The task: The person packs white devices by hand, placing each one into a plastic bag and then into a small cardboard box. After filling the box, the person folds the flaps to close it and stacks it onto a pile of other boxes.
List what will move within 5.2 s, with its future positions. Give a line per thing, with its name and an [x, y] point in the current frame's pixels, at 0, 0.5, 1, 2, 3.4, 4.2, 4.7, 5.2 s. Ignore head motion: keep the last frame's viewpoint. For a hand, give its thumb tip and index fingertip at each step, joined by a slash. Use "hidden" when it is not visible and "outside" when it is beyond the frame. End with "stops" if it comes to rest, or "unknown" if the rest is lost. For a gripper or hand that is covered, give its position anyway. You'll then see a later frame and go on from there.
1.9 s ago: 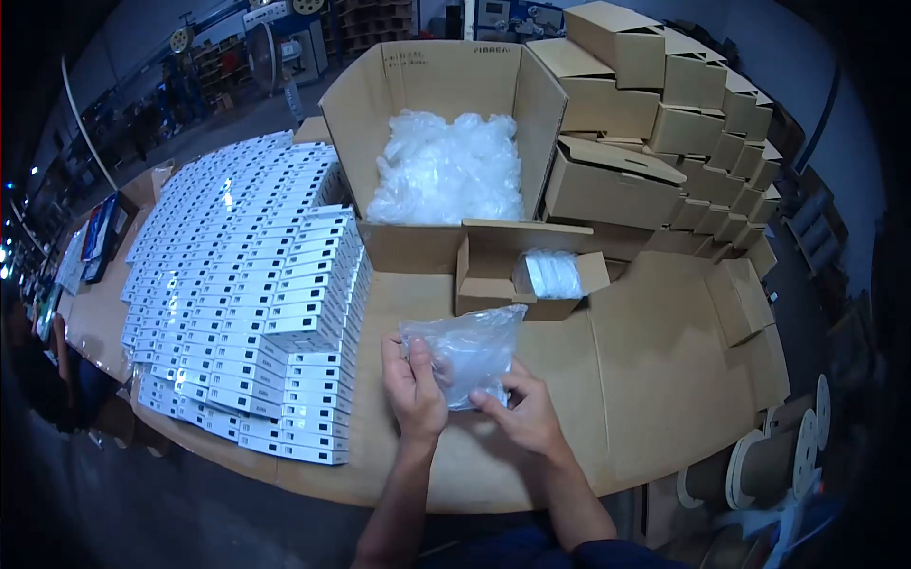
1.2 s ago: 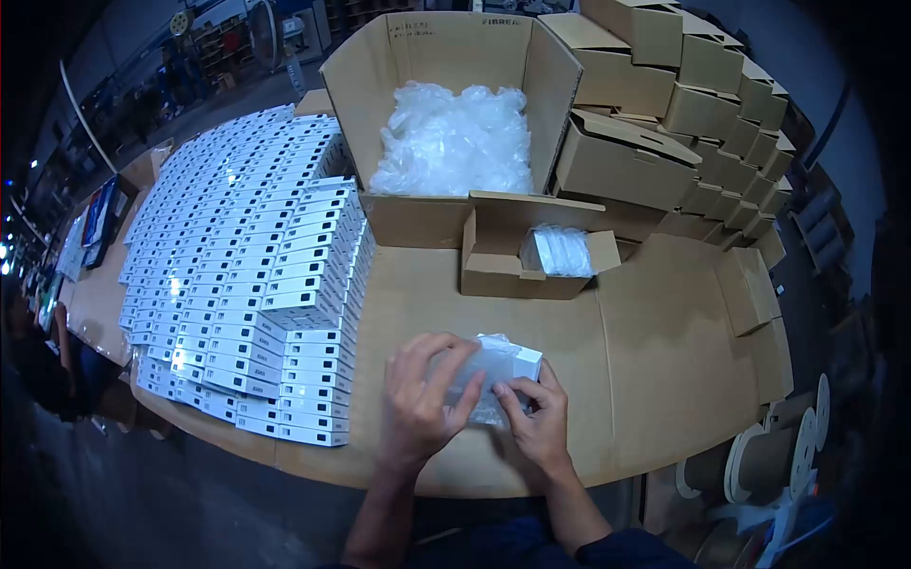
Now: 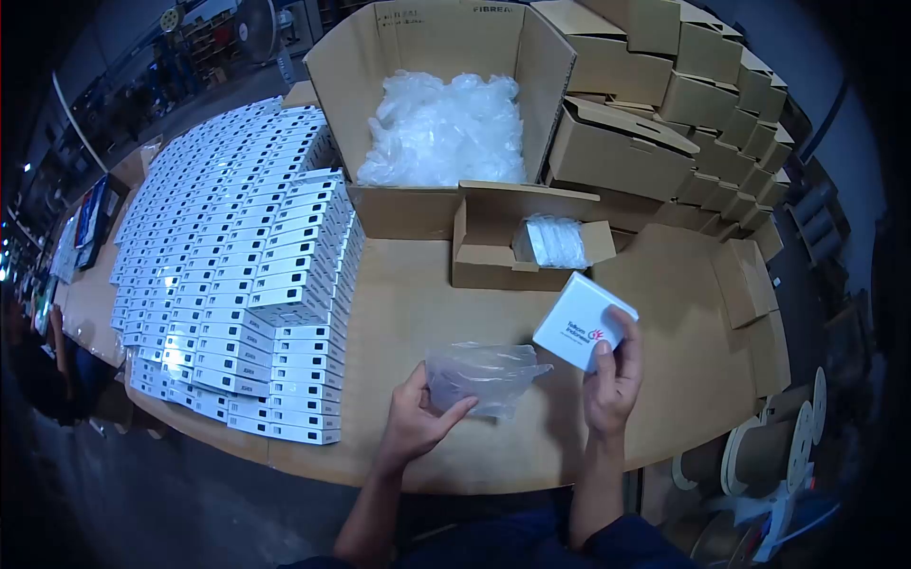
white square device: [585, 324] [521, 340] [483, 347] [473, 353] [478, 369] [482, 376] [500, 305] [520, 233]
clear plastic bag: [481, 377] [482, 386] [481, 384] [476, 374] [479, 364] [482, 375] [492, 302] [517, 230]
left hand: [473, 401]/[461, 365] [477, 400]/[465, 371] [476, 395]/[469, 359] [433, 367]/[447, 347] [441, 360]/[459, 358] [469, 389]/[473, 369] [458, 338]/[449, 289] [455, 302]/[460, 256]
right hand: [597, 344]/[592, 322] [555, 360]/[536, 352] [537, 351]/[493, 334] [522, 358]/[524, 347] [494, 396]/[486, 375] [506, 379]/[507, 343] [536, 324]/[536, 317] [531, 255]/[537, 250]

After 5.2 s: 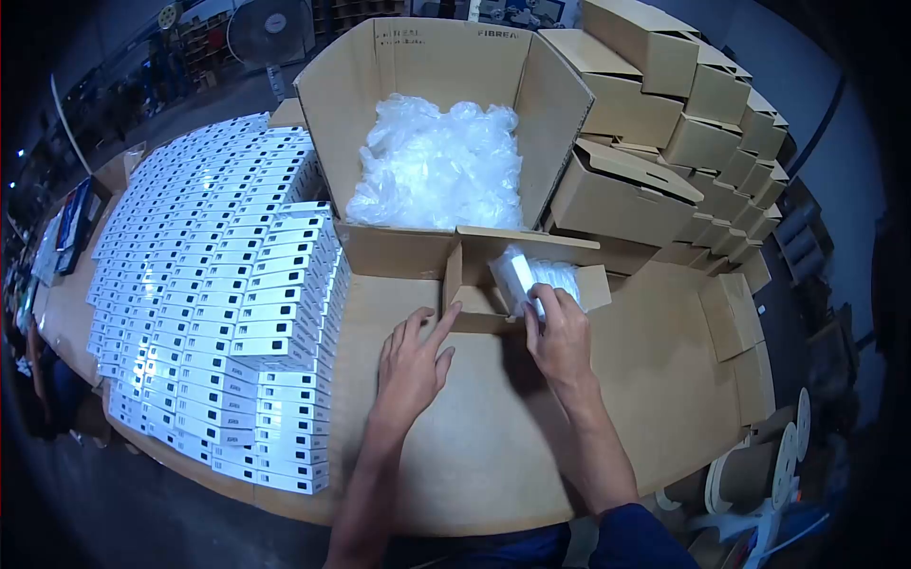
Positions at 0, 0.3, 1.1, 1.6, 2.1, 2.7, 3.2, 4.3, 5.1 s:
white square device: [269, 353] [269, 353] [269, 353] [269, 353] [369, 379] [544, 186] [538, 195] [491, 421] [502, 432]
clear plastic bag: hidden hidden hidden hidden hidden [434, 171] [455, 184] [452, 408] [464, 427]
left hand: [448, 351]/[455, 305] [440, 353]/[452, 305] [320, 429]/[291, 387] [275, 398]/[261, 366] [374, 435]/[381, 416] [444, 168]/[452, 152] [436, 168]/[429, 160] [394, 371]/[375, 344] [441, 363]/[440, 362]
right hand: [528, 306]/[536, 302] [520, 299]/[532, 294] [393, 368]/[372, 340] [330, 359]/[287, 330] [404, 405]/[382, 368] [538, 208]/[524, 192] [487, 247]/[519, 184] [476, 436]/[470, 435] [495, 450]/[494, 449]

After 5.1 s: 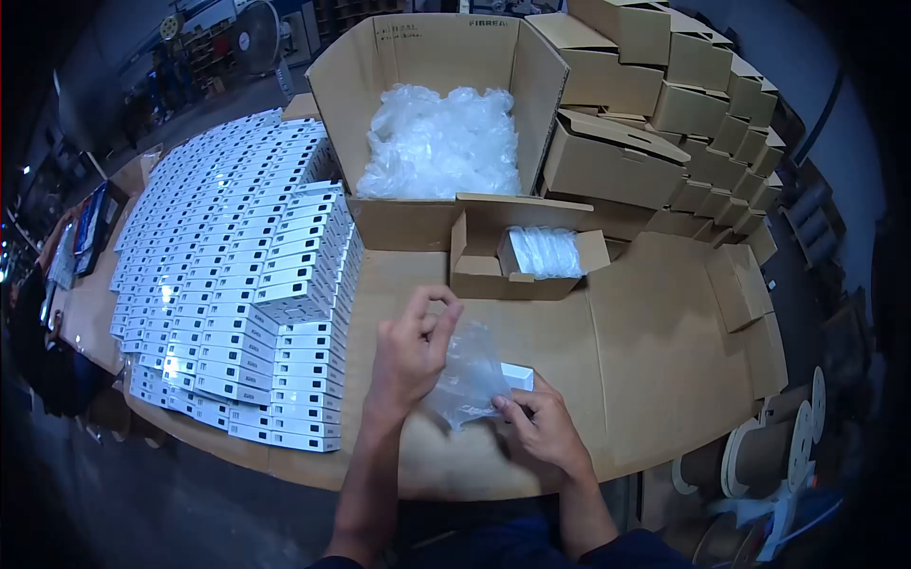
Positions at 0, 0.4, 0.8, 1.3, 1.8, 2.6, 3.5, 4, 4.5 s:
white square device: [505, 385] [516, 374] [507, 377] [561, 334] [481, 346] [481, 365] [477, 376] [477, 378] [488, 378]
clear plastic bag: [465, 374] [487, 342] [470, 357] [491, 384] [481, 389] [477, 380] [474, 374] [475, 373] [480, 382]
left hand: [441, 307]/[440, 307] [464, 387]/[466, 369] [485, 386]/[467, 351] [493, 399]/[476, 374] [494, 399]/[473, 361] [428, 366]/[447, 337] [447, 365]/[466, 364] [432, 362]/[447, 365] [473, 392]/[473, 364]
right hand: [497, 401]/[497, 402] [508, 378]/[501, 378] [498, 395]/[496, 378] [569, 360]/[571, 347] [521, 359]/[495, 345] [518, 366]/[516, 358] [505, 375]/[497, 371] [491, 396]/[485, 372] [500, 400]/[497, 372]

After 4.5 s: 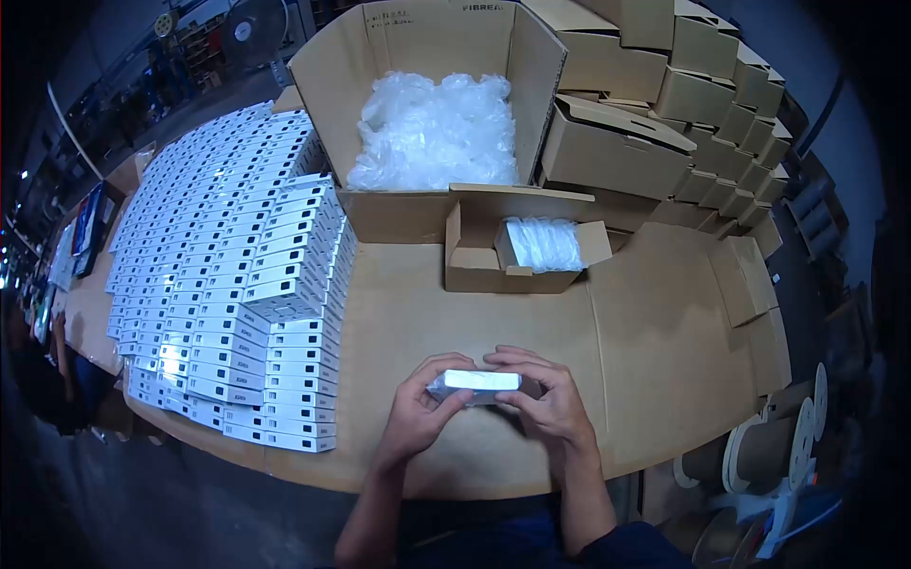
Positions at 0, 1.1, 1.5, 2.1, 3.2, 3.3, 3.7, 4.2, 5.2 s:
white square device: [481, 381] [504, 231] [506, 240] [497, 244] stops
clear plastic bag: [473, 385] [500, 225] [506, 236] [498, 240] stops
white square device: [280, 296] [280, 296] [280, 296] [280, 296] [310, 328] [343, 323] [463, 200] [483, 79] [491, 47]
clear plastic bag: hidden hidden hidden hidden hidden hidden hidden [408, 75] [416, 35]
left hand: [468, 393]/[468, 363] [445, 310]/[449, 261] [447, 313]/[449, 263] [437, 360]/[423, 300] [299, 367]/[295, 338] [334, 366]/[331, 341] [379, 176]/[367, 158] [397, 57]/[384, 57] [383, 13]/[382, 27]
right hand: [495, 400]/[492, 372] [516, 260]/[526, 259] [509, 254]/[515, 246] [507, 267]/[509, 243] [346, 316]/[328, 258] [374, 322]/[361, 283] [464, 211]/[441, 209] [457, 88]/[458, 74] [445, 40]/[469, 44]

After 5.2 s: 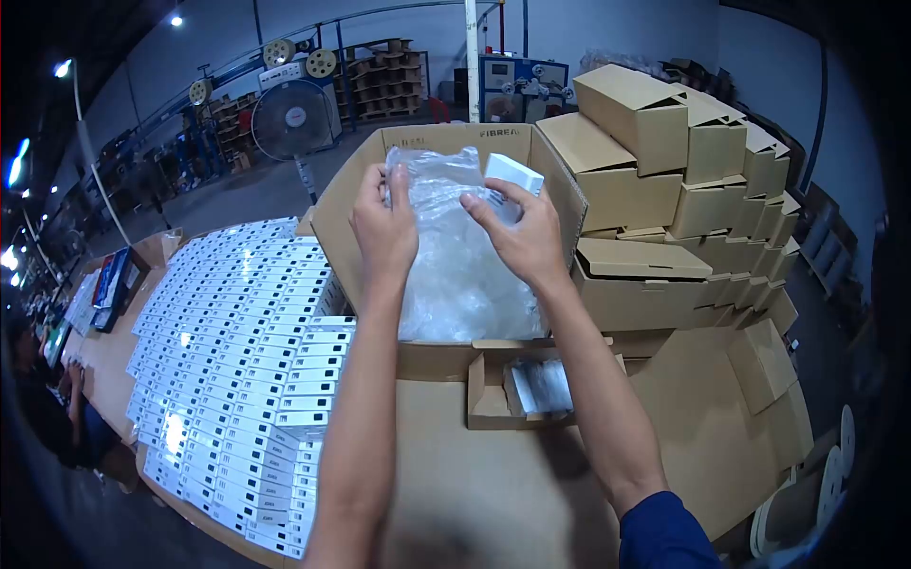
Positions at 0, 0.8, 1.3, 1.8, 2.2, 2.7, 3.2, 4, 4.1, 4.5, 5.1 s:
white square device: [510, 191] [528, 473] [525, 496] [521, 507] [553, 501] [535, 504] [575, 488] [489, 488] [493, 488] [500, 496] [500, 505]
clear plastic bag: [436, 189] [461, 481] [455, 507] [479, 522] [502, 487] [481, 497] [503, 513] [483, 525] [483, 521] [495, 518] [494, 511]
left hand: [402, 165]/[402, 178] [388, 449]/[358, 418] [465, 522]/[455, 516] [484, 499]/[479, 460] [434, 496]/[428, 475] [491, 525]/[478, 492] [504, 530]/[491, 501] [458, 504]/[474, 488] [456, 506]/[475, 491] [456, 507]/[466, 476] [487, 520]/[485, 481]
right hand: [466, 199]/[489, 192] [497, 506]/[503, 501] [506, 528]/[510, 518] [508, 537]/[513, 528] [531, 517]/[531, 516] [511, 528]/[516, 517] [571, 513]/[588, 500] [527, 501]/[525, 464] [526, 507]/[526, 485] [542, 508]/[542, 499] [508, 522]/[517, 494]

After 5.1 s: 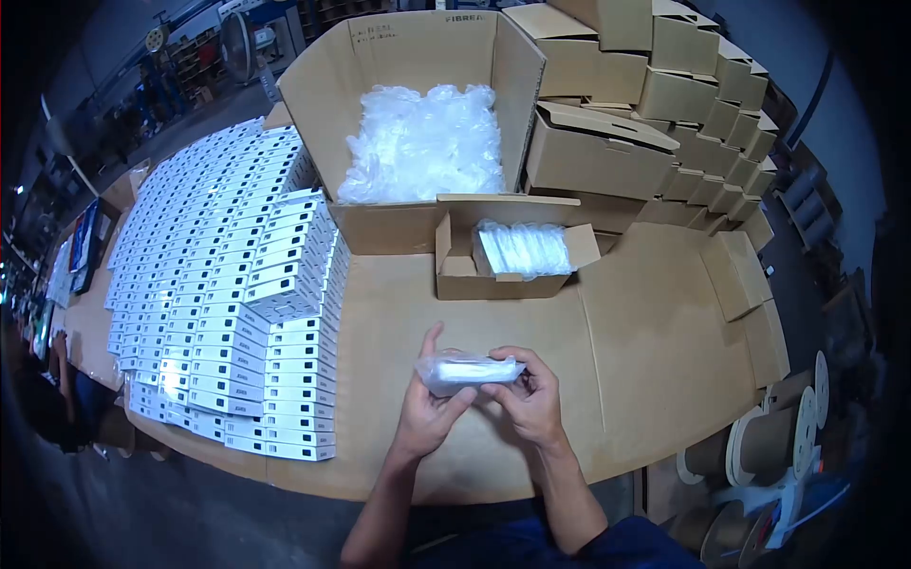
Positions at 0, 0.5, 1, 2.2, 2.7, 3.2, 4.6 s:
white square device: [474, 373] [471, 377] [475, 383] [471, 238] [471, 244] [463, 251] [430, 254]
clear plastic bag: [467, 373] [464, 373] [475, 376] [468, 234] [472, 240] [464, 246] [429, 251]
white square device: [279, 294] [279, 294] [279, 294] [279, 294] [279, 294] [279, 294] [314, 331]
left hand: [460, 381]/[456, 340] [448, 363]/[467, 365] [437, 359]/[460, 364] [439, 325]/[440, 277] [426, 322]/[437, 274] [432, 335]/[422, 277] [296, 363]/[289, 335]
right hand: [483, 387]/[490, 354] [495, 395]/[491, 375] [492, 400]/[487, 374] [505, 264]/[516, 264] [484, 263]/[492, 257] [487, 274]/[488, 257] [355, 327]/[338, 272]

